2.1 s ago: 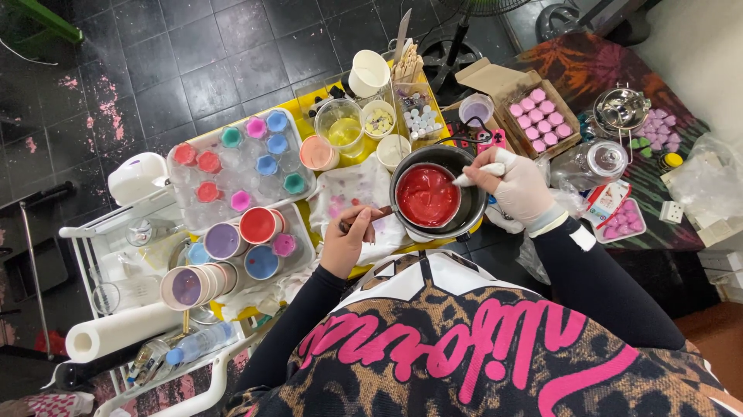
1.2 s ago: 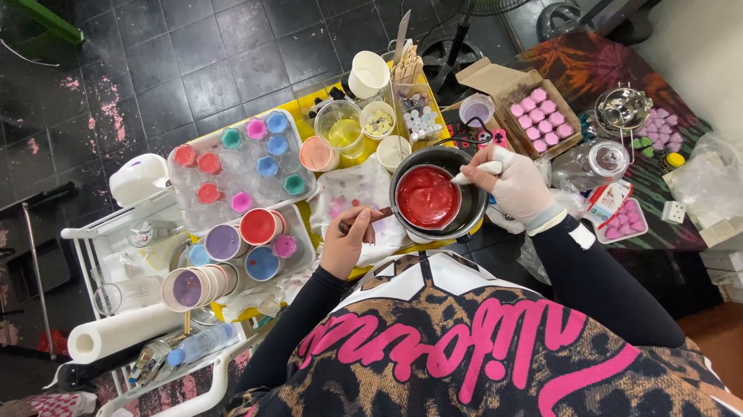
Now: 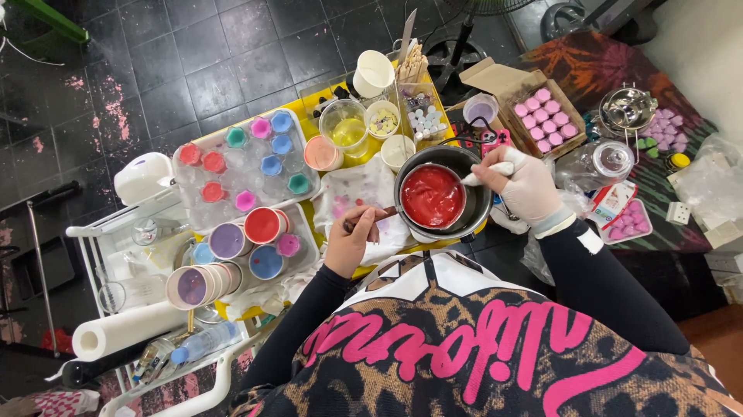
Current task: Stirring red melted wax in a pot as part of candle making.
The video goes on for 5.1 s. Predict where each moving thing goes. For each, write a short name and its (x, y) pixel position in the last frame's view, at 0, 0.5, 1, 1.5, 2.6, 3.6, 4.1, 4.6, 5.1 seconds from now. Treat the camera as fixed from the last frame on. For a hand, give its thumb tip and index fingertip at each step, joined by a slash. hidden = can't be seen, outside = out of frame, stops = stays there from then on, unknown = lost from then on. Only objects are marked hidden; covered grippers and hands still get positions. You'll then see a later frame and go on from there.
white-handled metal spoon: (472, 180) (470, 187) (456, 205) (465, 199) (472, 202) (461, 195) (498, 190) (496, 208) (504, 192)
left hand: (370, 212)/(383, 216) (369, 212)/(382, 214) (369, 212)/(382, 215) (369, 212)/(383, 215) (373, 214)/(386, 216) (375, 214)/(388, 216) (383, 213)/(395, 214) stops
right hand: (478, 170)/(480, 171) (474, 182)/(478, 180) (453, 206)/(461, 201) (461, 199)/(472, 197) (466, 201)/(476, 198) (457, 206)/(464, 200) (513, 188)/(516, 188) (502, 207)/(512, 207) (513, 200)/(521, 198)

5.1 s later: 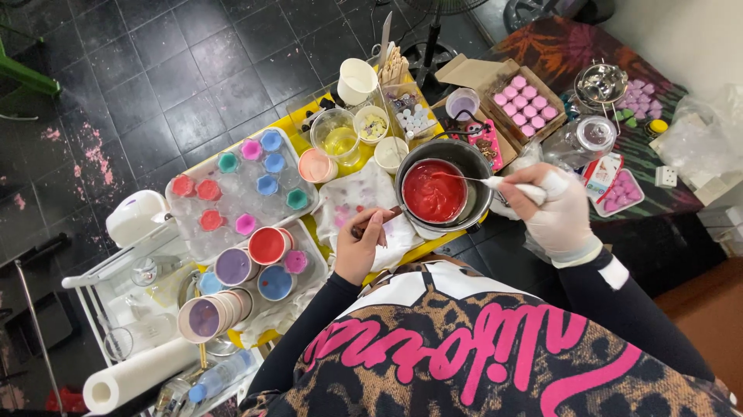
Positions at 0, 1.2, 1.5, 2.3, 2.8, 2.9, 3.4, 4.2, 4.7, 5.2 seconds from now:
white-handled metal spoon: (492, 182) (462, 185) (460, 180) (455, 193) (463, 195) (463, 184) (469, 190) (468, 190) (470, 180) (469, 178)
right hand: (502, 188)/(509, 185) (469, 182)/(470, 182) (469, 176)/(468, 175) (463, 186)/(465, 186) (467, 188)/(470, 186) (472, 178)/(474, 181) (478, 176)/(478, 180) (474, 179)/(476, 181) (476, 173)/(479, 173) (480, 167)/(482, 171)

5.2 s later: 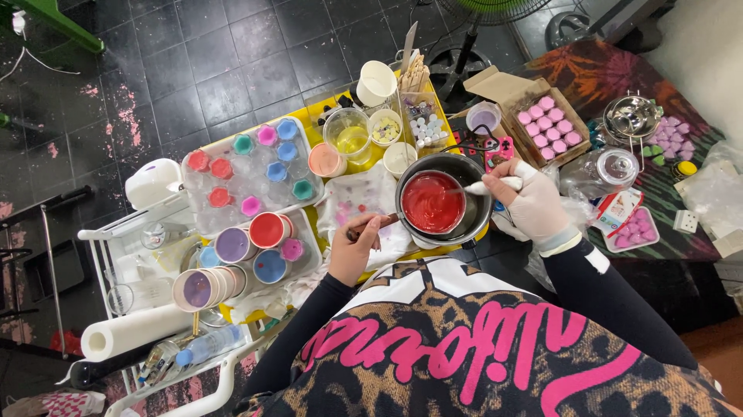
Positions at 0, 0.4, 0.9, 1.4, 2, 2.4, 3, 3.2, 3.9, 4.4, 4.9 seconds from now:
white-handled metal spoon: (476, 189) (478, 195) (476, 194) (473, 204) (472, 202) (476, 187) (477, 190) (475, 205) (474, 189) (474, 205) (473, 186)
right hand: (489, 180)/(491, 184) (484, 187)/(488, 189) (484, 187)/(487, 189) (482, 192)/(484, 194) (481, 190)/(482, 193) (485, 181)/(486, 181) (485, 184)/(488, 186) (479, 195)/(485, 196) (477, 180)/(483, 183) (471, 196)/(478, 198) (475, 178)/(484, 181)

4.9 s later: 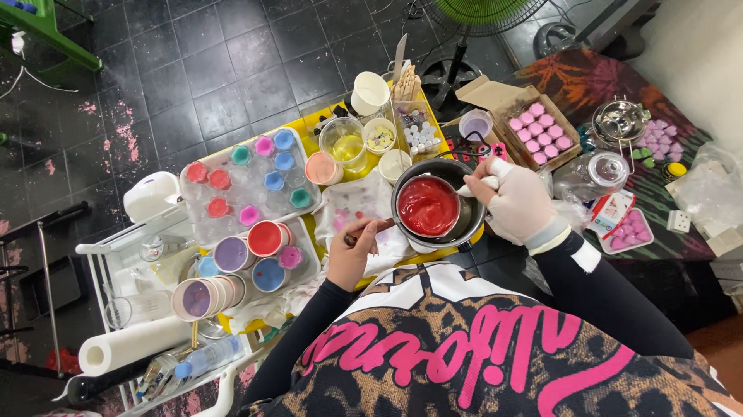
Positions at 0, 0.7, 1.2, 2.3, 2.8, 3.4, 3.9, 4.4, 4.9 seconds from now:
white-handled metal spoon: (467, 190) (464, 197) (459, 190) (466, 207) (456, 198) (448, 208) stops
right hand: (468, 182)/(477, 185) (464, 187)/(470, 190) (466, 185)/(468, 186) (462, 200)/(471, 199) (455, 195)/(465, 192) (445, 217)/(451, 209) (447, 222)/(450, 211) (446, 216)/(452, 208) (447, 215)/(453, 208)

